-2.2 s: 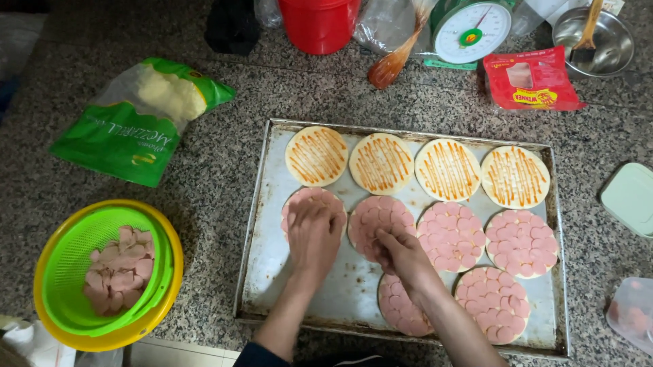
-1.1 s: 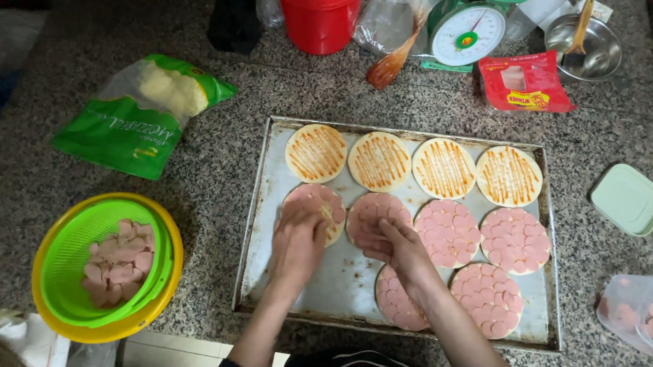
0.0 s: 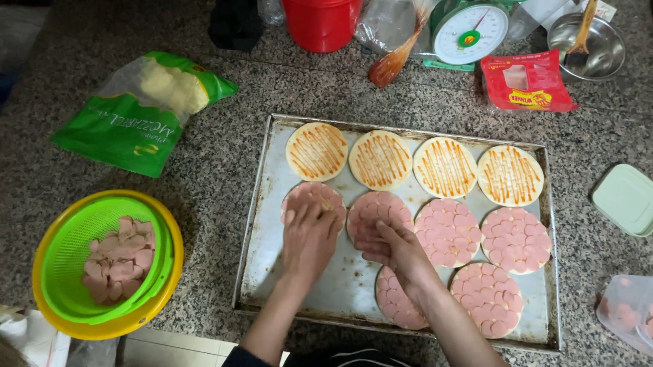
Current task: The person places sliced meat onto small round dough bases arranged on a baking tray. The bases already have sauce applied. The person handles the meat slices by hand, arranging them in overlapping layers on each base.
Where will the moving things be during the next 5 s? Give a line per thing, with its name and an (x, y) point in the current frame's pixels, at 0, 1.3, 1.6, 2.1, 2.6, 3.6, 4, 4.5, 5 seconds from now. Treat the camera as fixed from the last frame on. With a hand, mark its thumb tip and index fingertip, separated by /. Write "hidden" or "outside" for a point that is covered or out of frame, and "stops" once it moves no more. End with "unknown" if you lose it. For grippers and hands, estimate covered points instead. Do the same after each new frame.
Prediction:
small bunch of pink sausage slices: (626, 313) (626, 313) (626, 313) (626, 313) (638, 323) outside (547, 292) (433, 269) (349, 264)
left hand: (341, 221)/(334, 222) (385, 258)/(383, 260) (518, 292)/(508, 288) outside (641, 325)/(638, 320) outside (575, 305)/(560, 307) (441, 292)/(456, 274) (331, 264)/(351, 242)
right hand: (377, 222)/(363, 224) (558, 269)/(540, 265) outside outside outside outside (562, 288)/(541, 275) (440, 254)/(425, 251) (350, 267)/(340, 267)

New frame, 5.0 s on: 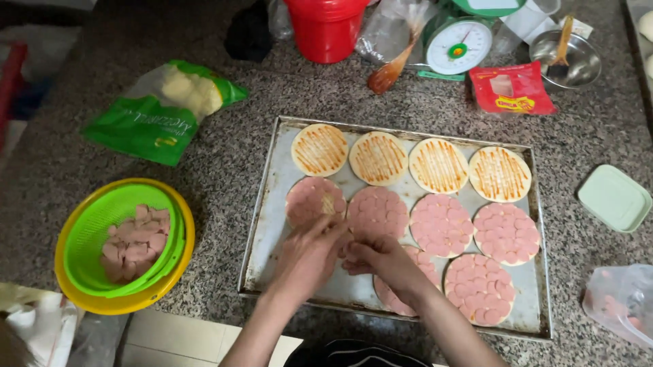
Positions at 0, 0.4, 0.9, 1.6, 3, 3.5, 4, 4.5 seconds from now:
small bunch of pink sausage slices: (349, 248) (355, 245) (362, 235) (356, 231) (350, 227) (356, 219) (358, 215) (357, 212)
left hand: (332, 242)/(351, 222) (299, 230)/(302, 225) (331, 227)/(326, 232) (345, 227)/(339, 227) (346, 229)/(341, 226) (348, 225)/(343, 226) (334, 198)/(330, 198) (326, 196)/(318, 190)
right hand: (350, 248)/(341, 248) (351, 247)/(349, 251) (364, 227)/(361, 234) (354, 228)/(354, 229) (355, 224)/(350, 226) (354, 215)/(352, 219) (363, 208)/(359, 213) (357, 211)/(353, 215)

